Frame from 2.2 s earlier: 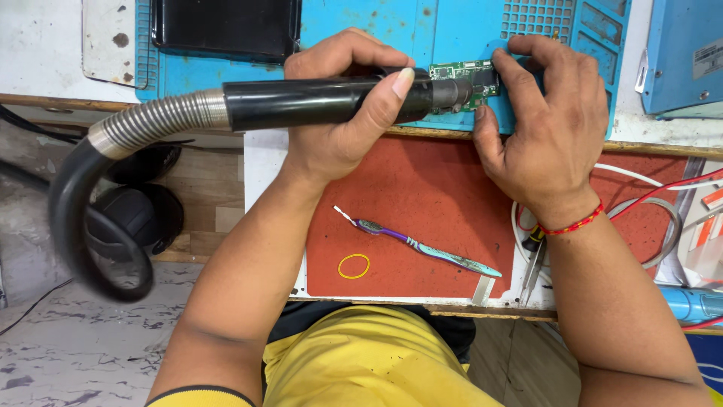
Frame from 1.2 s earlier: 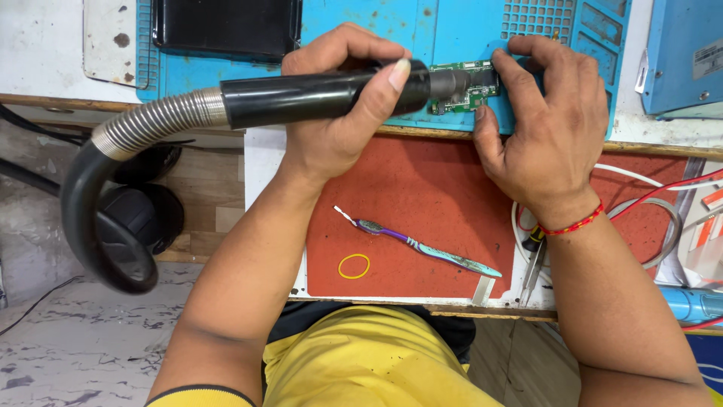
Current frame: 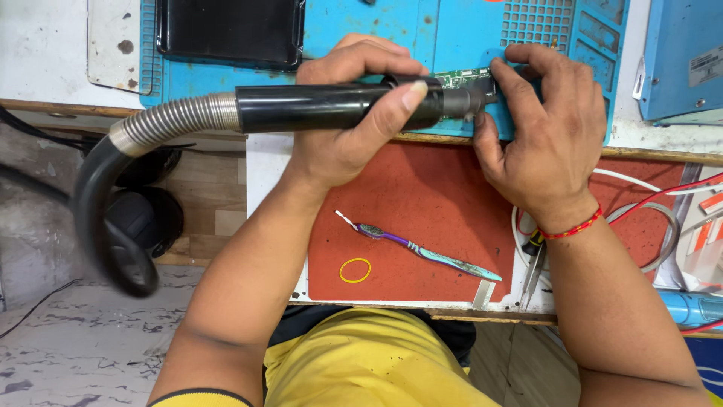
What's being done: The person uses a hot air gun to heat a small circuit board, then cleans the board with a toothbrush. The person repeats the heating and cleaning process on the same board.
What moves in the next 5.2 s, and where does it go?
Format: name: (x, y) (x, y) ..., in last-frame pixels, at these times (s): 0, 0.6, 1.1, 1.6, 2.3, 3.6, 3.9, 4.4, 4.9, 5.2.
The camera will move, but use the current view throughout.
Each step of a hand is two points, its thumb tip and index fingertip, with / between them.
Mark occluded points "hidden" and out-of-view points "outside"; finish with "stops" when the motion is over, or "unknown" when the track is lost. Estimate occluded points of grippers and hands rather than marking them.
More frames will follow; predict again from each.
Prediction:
black hot air gun with hose: (345, 106) (342, 106) (327, 112) (330, 111) (325, 99) (329, 104) (323, 98) (331, 105) (327, 104) (333, 99)
small green circuit board: (464, 84) (464, 84) (465, 103) (464, 90) stops
left hand: (416, 83)/(410, 72) (411, 85)/(406, 72) (396, 91)/(399, 97) (393, 91)/(394, 79) (390, 72)/(392, 71) (397, 76)/(399, 73) (393, 69)/(395, 68) (397, 79)/(399, 73) (395, 75)/(395, 73) (403, 74)/(399, 69)
right hand: (487, 118)/(499, 71) (489, 116)/(501, 71) (489, 129)/(490, 73) (497, 127)/(510, 80) (499, 136)/(503, 89) (498, 131)/(511, 83) stops

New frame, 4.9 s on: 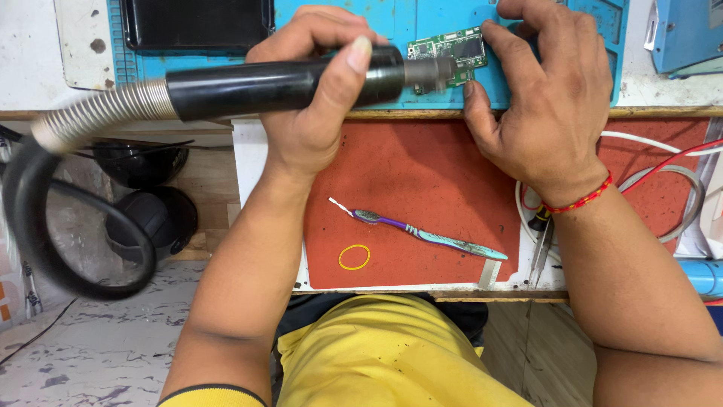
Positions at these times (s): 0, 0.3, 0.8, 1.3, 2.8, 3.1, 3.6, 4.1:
black hot air gun with hose: (291, 86) (298, 80) (294, 78) (307, 90) (291, 85) (338, 120) (375, 141) outside
left hand: (359, 46)/(362, 44) (368, 44)/(368, 39) (365, 41)/(368, 39) (379, 56)/(377, 47) (365, 42)/(365, 35) (425, 101)/(402, 56) (348, 162)/(351, 132) outside
right hand: (487, 93)/(494, 40) (486, 93)/(495, 41) (488, 93)/(497, 40) (490, 96)/(498, 43) (482, 91)/(495, 39) (445, 123)/(503, 44) (464, 89)/(487, 22) (443, 74)/outside

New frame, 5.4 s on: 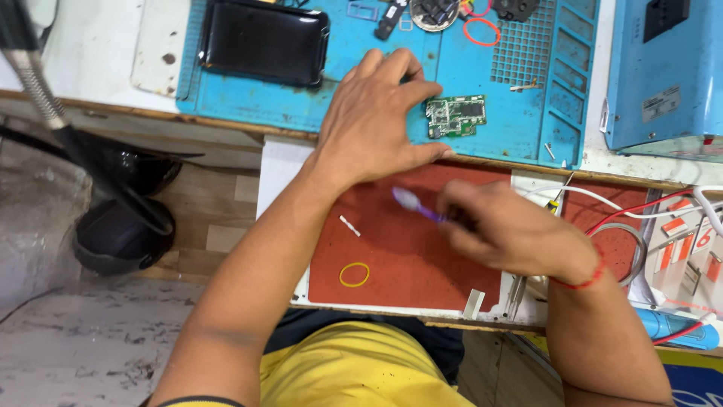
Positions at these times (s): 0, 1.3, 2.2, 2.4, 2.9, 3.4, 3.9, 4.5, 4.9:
small green circuit board: (455, 116) (463, 119) (463, 121) (462, 117) (461, 127) (454, 123) (392, 207) (397, 216) (395, 221)
purple and teal toothbrush: (454, 222) (526, 144) (510, 141) (493, 154) (508, 143) (494, 160) (430, 252) (444, 227) (432, 260)
left hand: (445, 152)/(438, 96) (455, 154)/(435, 109) (447, 150)/(430, 111) (452, 145)/(436, 105) (447, 152)/(429, 113) (439, 155)/(424, 120) (390, 238)/(374, 201) (390, 246)/(375, 212) (384, 249)/(374, 217)
right hand: (449, 231)/(446, 215) (521, 155)/(513, 110) (505, 158)/(490, 117) (498, 164)/(482, 118) (510, 167)/(488, 118) (484, 176)/(475, 135) (434, 275)/(413, 235) (443, 249)/(420, 208) (441, 277)/(414, 233)

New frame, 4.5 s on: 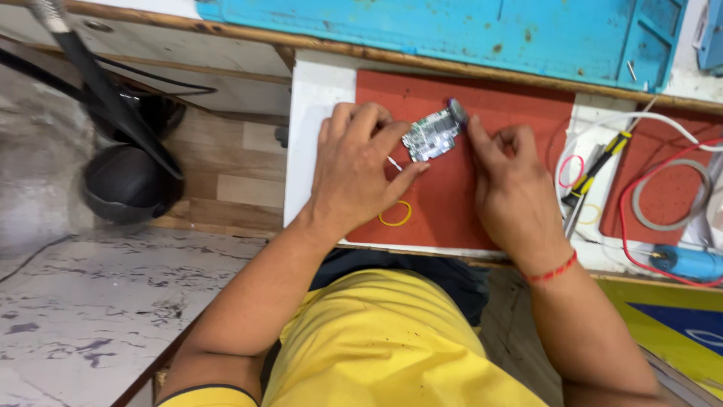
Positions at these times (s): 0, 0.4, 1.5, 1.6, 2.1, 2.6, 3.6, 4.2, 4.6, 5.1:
small green circuit board: (430, 136) (422, 142) (433, 146) (429, 146) (433, 147) (433, 143) (430, 131) (435, 151) stops
purple and teal toothbrush: (480, 150) (463, 187) (445, 190) (465, 152) (451, 179) (480, 165) (463, 185) (460, 184) (476, 167) (487, 163)
left hand: (421, 169)/(408, 129) (414, 173)/(405, 136) (417, 176)/(406, 120) (420, 178)/(407, 119) (418, 179)/(405, 122) (420, 175)/(406, 134) (417, 170)/(405, 127) (452, 203)/(431, 167) (557, 367)/(549, 312) (551, 346)/(539, 295)
right hand: (479, 174)/(457, 126) (474, 205)/(448, 155) (473, 190)/(437, 151) (476, 184)/(438, 145) (479, 181)/(443, 146) (489, 201)/(457, 150) (482, 208)/(452, 154) (472, 206)/(443, 154) (472, 186)/(457, 151) (492, 181)/(473, 145)

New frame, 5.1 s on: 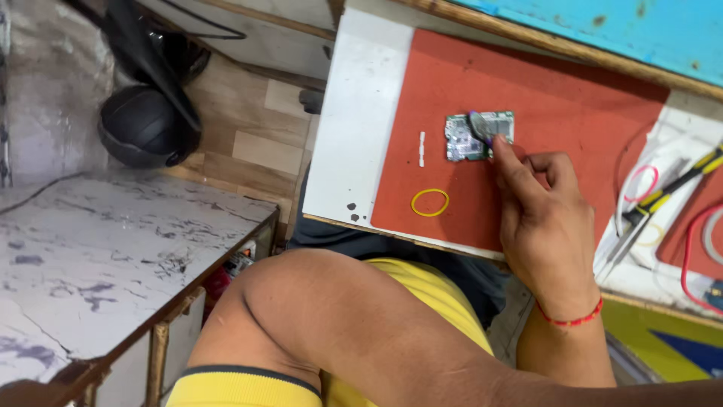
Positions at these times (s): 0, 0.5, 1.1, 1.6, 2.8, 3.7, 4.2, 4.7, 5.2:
small green circuit board: (479, 136) (479, 136) (457, 129) (466, 132) (464, 132) (463, 132) (467, 128) (460, 137) (459, 135)
purple and teal toothbrush: (509, 163) (479, 167) (492, 167) (470, 185) (506, 163) (479, 162) (465, 151) (493, 184) (480, 177)
left hand: (561, 370)/(554, 312) (494, 300)/(486, 246) (440, 168)/(441, 112) (435, 170)/(435, 115) (434, 167)/(429, 120) (431, 165)/(427, 100) (433, 167)/(429, 89) (432, 167)/(431, 97) (429, 167)/(426, 119)
right hand: (511, 184)/(499, 142) (473, 194)/(471, 144) (490, 196)/(470, 140) (490, 202)/(471, 145) (499, 193)/(483, 135) (485, 191)/(462, 134) (475, 180)/(456, 123) (502, 198)/(480, 135) (489, 188)/(472, 135)

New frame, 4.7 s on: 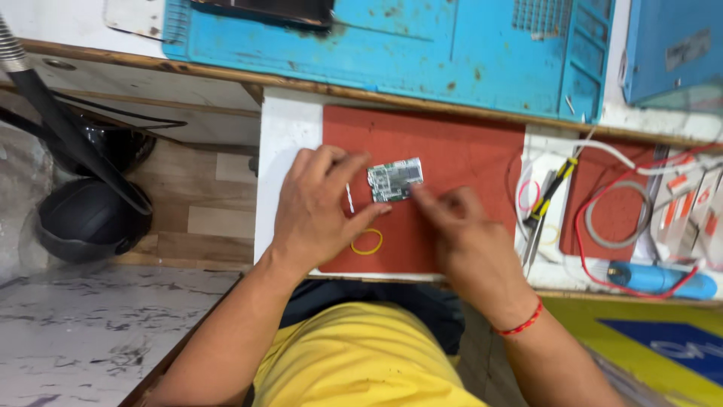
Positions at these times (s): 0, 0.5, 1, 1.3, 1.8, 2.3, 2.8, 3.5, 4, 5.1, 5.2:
purple and teal toothbrush: (439, 210) (429, 206) (441, 185) (428, 202) (419, 210) (436, 176) (422, 215) (431, 199) hidden (418, 211) (434, 206)
left hand: (383, 206)/(367, 150) (382, 206)/(369, 168) (385, 204)/(370, 167) (386, 197)/(369, 163) (386, 199)/(371, 164) (387, 198)/(370, 164) (422, 246)/(408, 192) (543, 386)/(552, 313) (464, 262)/(455, 216) (383, 206)/(370, 165) (382, 205)/(371, 164)
right hand: (451, 220)/(418, 172) (439, 214)/(413, 172) (444, 209)/(415, 169) (441, 215)/(408, 175) (446, 219)/(411, 179) (449, 205)/(421, 161) (423, 231)/(408, 199) (436, 216)/(415, 183) (422, 228)/(406, 184) (436, 223)/(405, 181) (446, 211)/(417, 169)

